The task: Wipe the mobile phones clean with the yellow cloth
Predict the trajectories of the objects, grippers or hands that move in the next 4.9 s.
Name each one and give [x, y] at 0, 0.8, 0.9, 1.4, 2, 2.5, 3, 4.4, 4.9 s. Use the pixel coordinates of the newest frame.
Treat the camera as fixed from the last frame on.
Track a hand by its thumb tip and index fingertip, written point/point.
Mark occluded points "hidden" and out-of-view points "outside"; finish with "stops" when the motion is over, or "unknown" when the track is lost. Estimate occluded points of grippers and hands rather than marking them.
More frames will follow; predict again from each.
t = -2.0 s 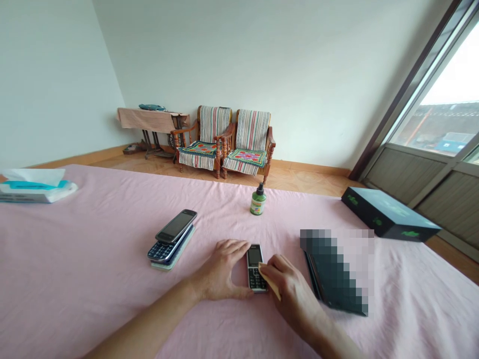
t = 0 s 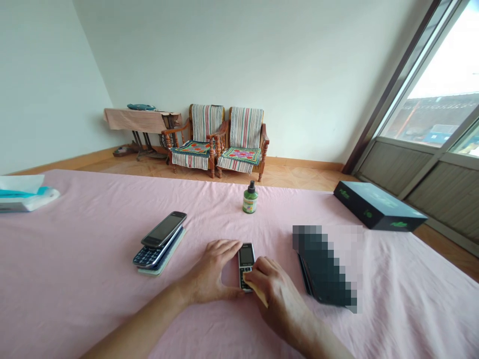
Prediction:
yellow cloth: [257, 290] [263, 284] [264, 285] [257, 281] [259, 278] [255, 283] [257, 290] [268, 286] [265, 287]
right hand: [256, 283]/[251, 294] [262, 281]/[250, 286] [263, 280]/[252, 284] [256, 272]/[250, 283] [258, 271]/[250, 281] [255, 279]/[249, 289] [255, 281]/[250, 293] [266, 281]/[257, 294] [264, 283]/[251, 288]

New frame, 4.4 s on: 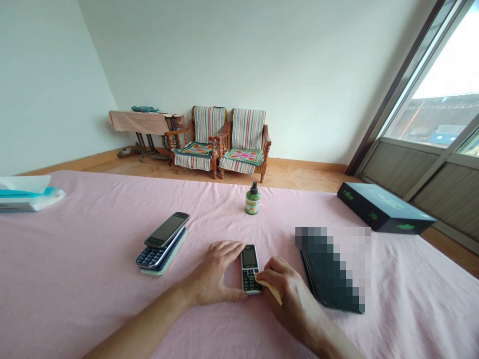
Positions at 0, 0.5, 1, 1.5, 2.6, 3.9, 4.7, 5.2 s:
yellow cloth: [270, 288] [268, 289] [264, 289] [260, 293] [257, 291] [265, 292] [268, 291] [274, 290]
right hand: [268, 283]/[260, 296] [267, 285]/[253, 290] [260, 283]/[250, 289] [257, 284]/[249, 296] [257, 288]/[246, 300] [261, 292]/[247, 298] [267, 289]/[255, 296] [270, 288]/[260, 297]

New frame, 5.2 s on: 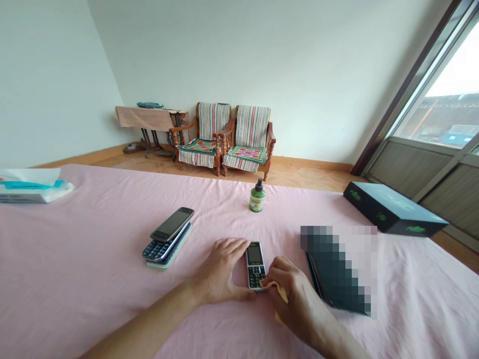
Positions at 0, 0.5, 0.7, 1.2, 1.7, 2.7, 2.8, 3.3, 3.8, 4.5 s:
yellow cloth: [278, 288] [282, 286] [280, 290] [271, 293] [272, 290] [284, 284] [285, 282] [268, 289] [272, 288] [265, 290]
right hand: [274, 286]/[264, 294] [277, 283]/[267, 289] [274, 289]/[260, 295] [272, 291]/[257, 300] [270, 290]/[255, 296] [278, 280]/[267, 287] [280, 280]/[266, 283] [268, 287]/[253, 290] [270, 286]/[255, 291] [263, 288]/[251, 297]

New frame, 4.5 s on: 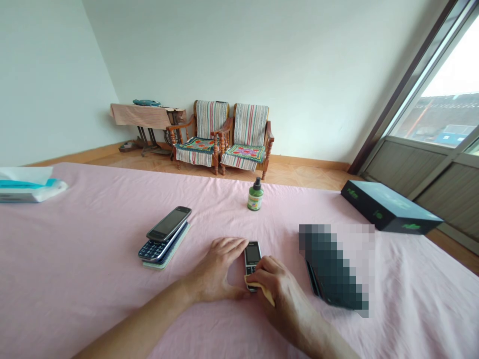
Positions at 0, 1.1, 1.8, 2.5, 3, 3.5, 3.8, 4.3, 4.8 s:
yellow cloth: [263, 289] [275, 282] [275, 292] [276, 291] [281, 291] [280, 289] [279, 289] [269, 292] [273, 289]
right hand: [262, 287]/[249, 297] [271, 281]/[257, 286] [272, 290]/[255, 298] [272, 290]/[256, 298] [274, 290]/[260, 301] [276, 288]/[263, 298] [275, 290]/[261, 298] [267, 292]/[252, 302] [270, 291]/[255, 300]

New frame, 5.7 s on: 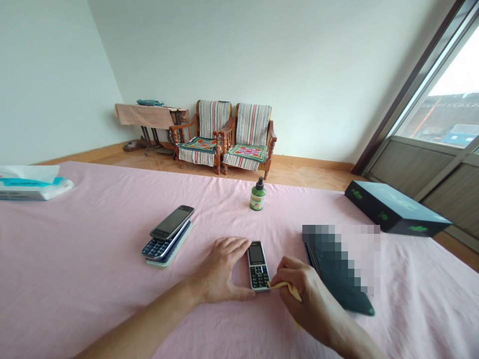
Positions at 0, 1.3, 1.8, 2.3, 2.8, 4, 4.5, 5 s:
yellow cloth: [290, 288] [280, 294] [277, 296] [273, 297] [269, 294] [284, 290] [284, 288] [282, 278]
left hand: [256, 302]/[256, 244] [253, 300]/[256, 244] [252, 300]/[255, 244] [251, 299]/[255, 243] [250, 299]/[255, 243] [258, 302]/[255, 244] [257, 298]/[255, 242] [253, 291]/[260, 249]
right hand: [286, 288]/[270, 296] [274, 296]/[256, 304] [271, 295]/[253, 304] [271, 295]/[252, 305] [266, 293]/[250, 305] [280, 288]/[268, 302] [280, 287]/[273, 300] [274, 273]/[266, 286]

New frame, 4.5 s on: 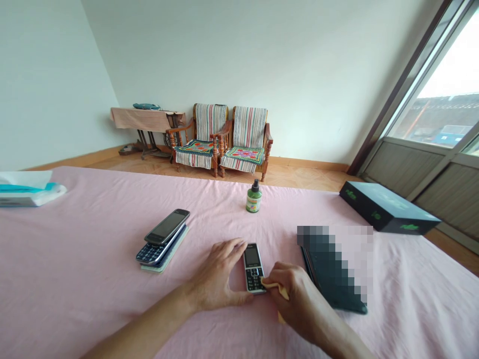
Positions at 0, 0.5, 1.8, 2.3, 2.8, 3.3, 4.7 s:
yellow cloth: [280, 289] [278, 280] [272, 248] [257, 264] [277, 288] [264, 254] [258, 271]
left hand: [253, 301]/[251, 244] [250, 294]/[256, 251] [240, 280]/[239, 289] [244, 282]/[244, 287] [240, 278]/[237, 290] stops
right hand: [276, 288]/[268, 302] [269, 275]/[261, 288] [265, 245]/[257, 250] [257, 265]/[242, 264] [278, 282]/[259, 268] [264, 250]/[249, 244] [257, 269]/[242, 265]

